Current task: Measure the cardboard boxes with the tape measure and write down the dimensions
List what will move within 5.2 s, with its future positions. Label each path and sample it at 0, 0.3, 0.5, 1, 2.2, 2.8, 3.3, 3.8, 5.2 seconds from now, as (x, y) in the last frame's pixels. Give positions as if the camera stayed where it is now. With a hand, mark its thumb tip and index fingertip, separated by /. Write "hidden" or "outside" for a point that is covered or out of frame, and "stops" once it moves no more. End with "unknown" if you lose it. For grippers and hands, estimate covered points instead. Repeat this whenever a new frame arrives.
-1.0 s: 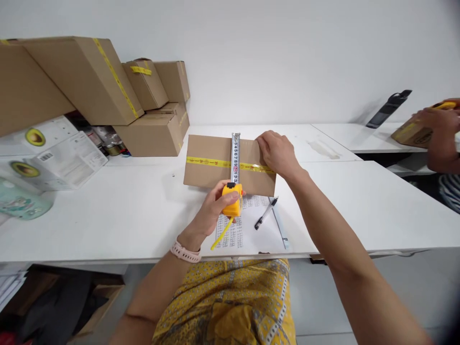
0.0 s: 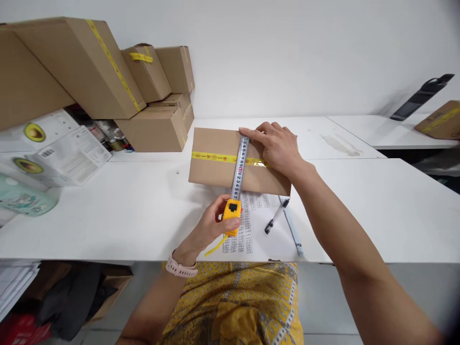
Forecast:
cardboard box with yellow tape stripe: (239, 161) (238, 161) (238, 161) (239, 162) (246, 170) (245, 164) stops
yellow tape measure: (231, 217) (231, 217) (231, 217) (232, 219) (235, 246) (235, 245) (234, 244) (234, 243) (223, 146)
black and white pen: (277, 217) (277, 217) (277, 217) (277, 217) (277, 217) (277, 217) (285, 223) (323, 214) (322, 225)
left hand: (243, 220)/(237, 202) (242, 219)/(237, 203) (242, 220)/(236, 202) (242, 223)/(236, 203) (243, 263)/(236, 230) (244, 261)/(235, 228) (243, 259)/(235, 228) (244, 259)/(236, 228) (232, 160)/(221, 130)
right hand: (256, 141)/(240, 131) (259, 140)/(240, 131) (259, 140)/(240, 131) (256, 142)/(241, 129) (254, 184)/(259, 168) (252, 173)/(256, 160) (284, 205)/(293, 208) (318, 213)/(317, 203) (285, 207)/(284, 207)

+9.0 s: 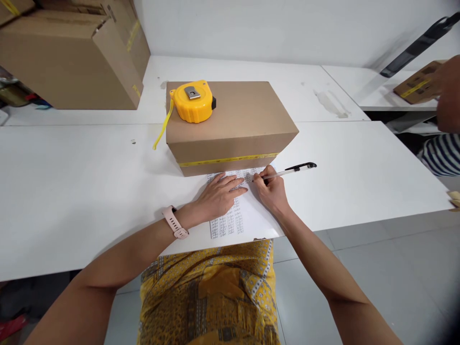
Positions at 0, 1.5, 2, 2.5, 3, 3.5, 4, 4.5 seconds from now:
yellow tape measure: (194, 102) (194, 102) (194, 102) (194, 102) (194, 102) (194, 102) (196, 93) (239, 231)
black and white pen: (285, 172) (283, 172) (284, 172) (284, 172) (321, 190) (272, 186) stops
left hand: (231, 195)/(246, 190) (231, 195)/(245, 190) (231, 196)/(246, 190) (231, 196)/(246, 190) (230, 196)/(245, 190) (216, 167)/(225, 168) (215, 110)/(204, 84) (254, 249)/(248, 212)
right hand: (254, 176)/(261, 181) (255, 177)/(261, 181) (256, 177)/(262, 181) (257, 177)/(263, 181) (295, 166)/(292, 167) (287, 177)/(279, 160) (286, 170)/(279, 163) (257, 219)/(251, 231)

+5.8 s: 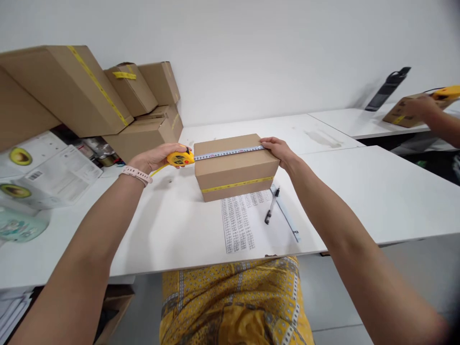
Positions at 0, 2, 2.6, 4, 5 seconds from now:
cardboard box with yellow tape stripe: (236, 168) (236, 168) (236, 168) (231, 153) (228, 145)
yellow tape measure: (180, 158) (254, 219) (276, 208) (192, 180) (237, 216)
left hand: (188, 150)/(192, 153) (259, 198)/(257, 207) (279, 183)/(272, 197) (195, 168)/(193, 167) (242, 205)/(237, 204)
right hand: (260, 146)/(261, 143) (233, 132)/(238, 138) (235, 135)/(241, 140) (258, 125)/(254, 131) (244, 128)/(231, 117)

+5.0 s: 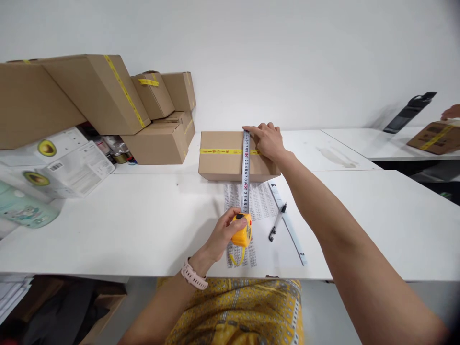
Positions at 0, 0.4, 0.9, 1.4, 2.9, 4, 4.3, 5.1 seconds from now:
cardboard box with yellow tape stripe: (239, 155) (238, 156) (237, 169) (236, 161) stops
yellow tape measure: (241, 230) (244, 235) (234, 261) (248, 322) (227, 203) stops
black and white pen: (277, 221) (277, 221) (277, 221) (277, 221) (288, 213) (299, 201) (301, 207) (299, 206)
left hand: (248, 220)/(242, 217) (251, 226)/(247, 221) (244, 260)/(241, 239) outside/(257, 297) (270, 244)/(269, 219) (277, 252)/(272, 226) stops
right hand: (256, 139)/(244, 128) (256, 136)/(244, 131) (250, 148)/(249, 146) (310, 174)/(285, 170) (292, 211)/(283, 206) (267, 202)/(274, 207) (268, 205)/(275, 210) (268, 207)/(275, 211)

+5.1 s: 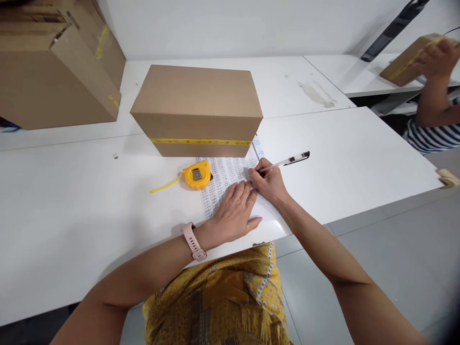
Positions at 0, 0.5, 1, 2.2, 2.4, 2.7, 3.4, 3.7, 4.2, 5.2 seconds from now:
black and white pen: (282, 163) (282, 163) (284, 162) (284, 161) (284, 161) (284, 160) (286, 159) (285, 159) (285, 159) (259, 185)
left hand: (261, 217)/(254, 190) (261, 217)/(255, 190) (261, 217)/(254, 190) (261, 217)/(254, 190) (260, 217)/(254, 190) (261, 217)/(254, 190) (260, 217)/(254, 190) (261, 217)/(254, 190) (260, 217)/(254, 190) (236, 187)/(236, 182)
right hand: (249, 171)/(257, 175) (250, 170)/(258, 174) (251, 169)/(259, 174) (253, 169)/(260, 173) (253, 169)/(260, 173) (254, 170)/(260, 173) (254, 170)/(261, 173) (254, 170)/(261, 173) (255, 170)/(261, 172) (277, 166)/(264, 147)

